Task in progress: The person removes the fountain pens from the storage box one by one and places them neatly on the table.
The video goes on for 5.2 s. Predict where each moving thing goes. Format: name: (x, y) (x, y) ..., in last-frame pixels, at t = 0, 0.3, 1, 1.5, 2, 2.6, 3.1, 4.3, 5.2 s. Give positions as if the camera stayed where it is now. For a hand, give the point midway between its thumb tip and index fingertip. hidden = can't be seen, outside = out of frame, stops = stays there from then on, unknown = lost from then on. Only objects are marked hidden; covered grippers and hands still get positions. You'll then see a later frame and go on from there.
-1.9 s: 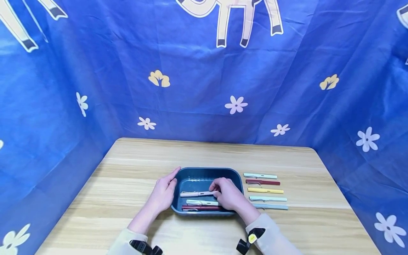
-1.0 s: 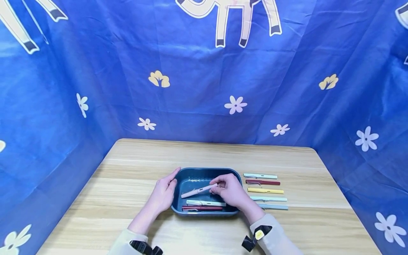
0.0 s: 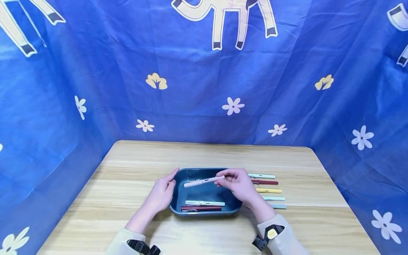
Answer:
pale pink fountain pen: (205, 181) (211, 179) (230, 178) (244, 180) (257, 186) (272, 199) (271, 211) (270, 216) (270, 217)
right hand: (207, 179) (213, 178) (234, 177) (248, 180) (262, 188) (277, 200) (275, 212) (273, 218) (273, 210)

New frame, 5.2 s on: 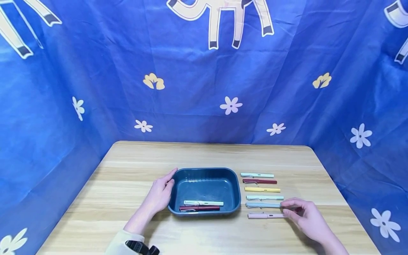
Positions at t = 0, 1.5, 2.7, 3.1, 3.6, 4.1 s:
right hand: (272, 210) (222, 186) (200, 198) (200, 204) (197, 203) (194, 196)

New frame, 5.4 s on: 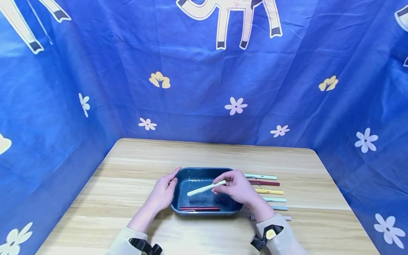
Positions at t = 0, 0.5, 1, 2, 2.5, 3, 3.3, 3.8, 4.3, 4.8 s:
pale green fountain pen: (207, 188) (213, 183) (224, 183) (260, 198) (271, 213) (278, 224) (278, 225) (276, 224) stops
right hand: (203, 187) (209, 183) (221, 182) (259, 200) (270, 215) (276, 227) (275, 229) (273, 228) (273, 228) (277, 226)

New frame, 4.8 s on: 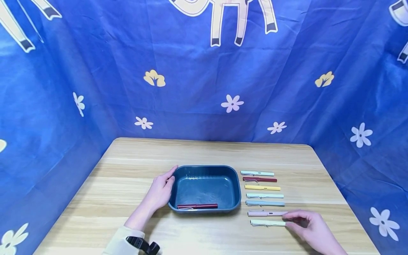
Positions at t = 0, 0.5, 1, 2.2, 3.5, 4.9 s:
right hand: (274, 222) (270, 210) (253, 197) (205, 188) (196, 206) (194, 198)

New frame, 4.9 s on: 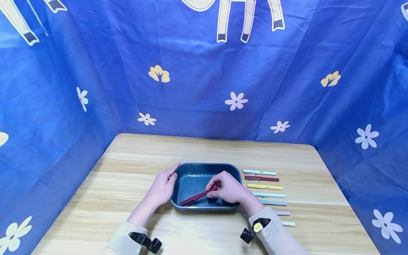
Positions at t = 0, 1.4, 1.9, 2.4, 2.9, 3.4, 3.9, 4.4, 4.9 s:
dark red fountain pen: (199, 196) (214, 181) (229, 180) (244, 183) (259, 191) (271, 202) (276, 216) (277, 228) (278, 231)
right hand: (196, 195) (211, 179) (228, 178) (244, 183) (259, 192) (272, 204) (279, 218) (279, 231) (279, 235)

